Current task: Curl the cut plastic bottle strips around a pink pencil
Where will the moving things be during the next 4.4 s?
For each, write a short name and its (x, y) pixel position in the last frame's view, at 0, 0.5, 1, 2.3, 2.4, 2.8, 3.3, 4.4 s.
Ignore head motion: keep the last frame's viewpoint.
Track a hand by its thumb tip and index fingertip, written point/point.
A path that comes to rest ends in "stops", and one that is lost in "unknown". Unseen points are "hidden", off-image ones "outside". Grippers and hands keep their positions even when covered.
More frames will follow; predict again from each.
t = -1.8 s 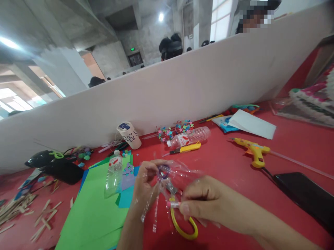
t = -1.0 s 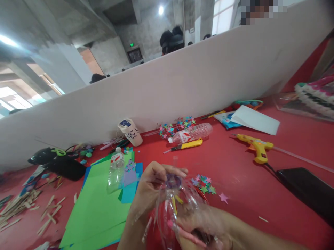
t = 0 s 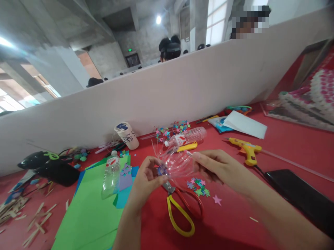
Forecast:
clear plastic bottle top cut into strips: (167, 169) (165, 166) (166, 166) (168, 168) (165, 168) (166, 175) (163, 177) (164, 178)
pink pencil: (201, 162) (203, 157) (184, 160) (176, 184) (175, 187) (175, 205) (186, 209) (198, 204)
left hand: (169, 177)/(161, 167) (165, 172)/(158, 164) (169, 170)/(161, 166) (171, 174)/(160, 165) (169, 174)/(157, 166) (170, 179)/(158, 171) (166, 181)/(154, 174) (168, 182)/(158, 174)
right hand: (191, 153)/(199, 172) (203, 159)/(197, 159) (193, 162)/(188, 162) (175, 184)/(186, 186) (173, 189)/(186, 191) (174, 207)/(185, 205) (171, 202)/(179, 217) (174, 182)/(192, 203)

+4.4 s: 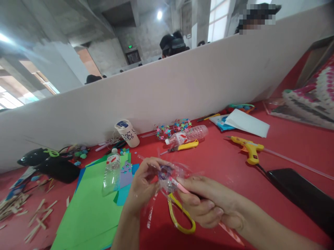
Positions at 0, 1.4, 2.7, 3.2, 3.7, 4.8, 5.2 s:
clear plastic bottle top cut into strips: (166, 176) (177, 172) (172, 169) (162, 180) (157, 183) (166, 191) (165, 190)
pink pencil: (201, 203) (204, 157) (211, 149) (200, 169) (174, 171) (179, 175) (180, 176)
left hand: (170, 180)/(159, 172) (178, 183)/(171, 170) (180, 178)/(174, 159) (169, 190)/(164, 171) (165, 191)/(162, 178) (174, 201)/(169, 183) (173, 198)/(169, 182)
right hand: (176, 180)/(195, 201) (193, 164)/(206, 172) (205, 153)/(195, 152) (194, 174)/(194, 180) (174, 177)/(168, 174) (175, 180)/(184, 185) (174, 179)/(180, 186)

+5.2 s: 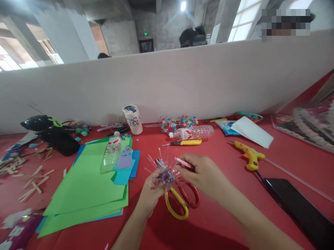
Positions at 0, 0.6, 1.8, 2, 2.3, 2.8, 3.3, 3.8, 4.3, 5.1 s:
clear plastic bottle top cut into strips: (167, 176) (160, 168) (179, 147) (178, 147) (176, 146) stops
pink pencil: (186, 165) (181, 176) (207, 173) (199, 174) (195, 174) (193, 173) (193, 173) (200, 179) (192, 173) (196, 168)
left hand: (174, 184)/(171, 170) (169, 176)/(159, 167) (185, 155)/(176, 146) (183, 153)/(175, 146) (182, 153)/(174, 146) (184, 153)/(173, 145) (183, 154)/(170, 143) (182, 152)/(171, 142) (181, 152)/(174, 146) (181, 154)/(173, 146)
right hand: (179, 166)/(185, 173) (179, 177)/(170, 182) (211, 169)/(194, 163) (204, 170)/(188, 161) (202, 170)/(185, 157) (199, 169)/(182, 155) (199, 170)/(182, 156) (207, 173)/(191, 163) (200, 169)/(183, 157) (201, 168)/(185, 156)

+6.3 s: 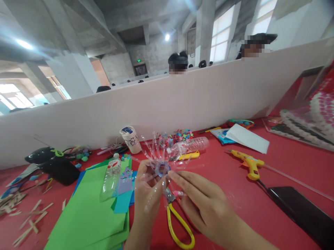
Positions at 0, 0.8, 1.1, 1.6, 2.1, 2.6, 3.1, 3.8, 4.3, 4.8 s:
clear plastic bottle top cut into strips: (162, 167) (170, 168) (173, 170) (173, 168) (176, 170) (177, 169) (175, 168) (174, 172) (176, 169) (176, 167)
pink pencil: (180, 194) (203, 175) (198, 177) (235, 166) (212, 170) (193, 173) (244, 177) (253, 184) (247, 184) (246, 209)
left hand: (173, 172)/(160, 166) (179, 174)/(168, 166) (180, 175)/(171, 169) (180, 175)/(171, 168) (182, 177)/(175, 169) (181, 177)/(177, 169) (178, 177)/(175, 169) (178, 181)/(174, 166) (177, 178)/(174, 159) (175, 176)/(176, 160)
right hand: (187, 191)/(169, 175) (189, 177)/(176, 177) (188, 179)/(184, 188) (217, 161)/(201, 160) (207, 168)/(193, 164) (196, 174)/(189, 174) (220, 162)/(212, 160) (226, 169)/(210, 171) (227, 173)/(213, 181) (216, 182)/(204, 187)

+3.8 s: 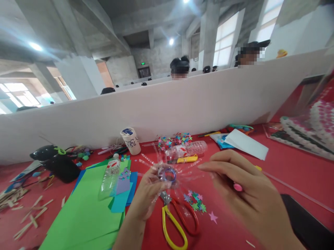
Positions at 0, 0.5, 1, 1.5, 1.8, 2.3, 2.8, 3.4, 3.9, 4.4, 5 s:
clear plastic bottle top cut into strips: (169, 174) (171, 171) (171, 169) (171, 170) (169, 168) (168, 167) (168, 167) (171, 168) (172, 169) stops
pink pencil: (238, 187) (233, 187) (230, 210) (201, 204) (199, 202) (195, 209) (194, 210) (199, 193) (227, 209) (209, 183) (228, 193)
left hand: (173, 182)/(170, 168) (172, 180)/(170, 161) (170, 177)/(171, 163) (171, 177)/(171, 163) (170, 175)/(169, 164) (169, 175)/(166, 161) (169, 176)/(166, 161) (171, 175)/(169, 160) (171, 175)/(170, 162) stops
right hand: (216, 172)/(201, 173) (216, 176)/(203, 183) (205, 184)/(194, 189) (189, 186)/(176, 184) (189, 182)/(174, 176) (185, 183)/(174, 175) (185, 184)/(175, 176) (185, 181)/(176, 177) (199, 187)/(188, 179) (190, 176)/(185, 181) (200, 178)/(189, 166)

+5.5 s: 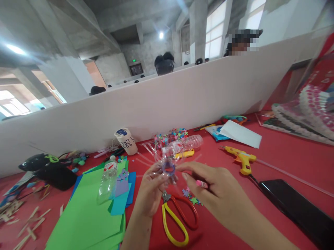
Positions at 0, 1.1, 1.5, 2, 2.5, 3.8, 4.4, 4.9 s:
clear plastic bottle top cut into strips: (169, 166) (165, 165) (165, 166) (164, 167) (162, 166) (165, 170) (166, 169) (162, 168)
pink pencil: (201, 184) (242, 185) (207, 191) (202, 192) (196, 201) (211, 189) (201, 204) (189, 206)
left hand: (170, 174)/(170, 163) (162, 172)/(164, 166) (162, 171)/(164, 165) (161, 171)/(162, 164) (159, 171)/(161, 167) (162, 173)/(163, 162) (160, 171)/(162, 160) (158, 170)/(160, 162)
right hand: (190, 177)/(175, 174) (207, 165)/(191, 160) (196, 180)/(174, 176) (195, 180)/(171, 172) (192, 186)/(169, 177) (188, 176)/(176, 166) (193, 191)/(180, 193) (193, 195)/(168, 177)

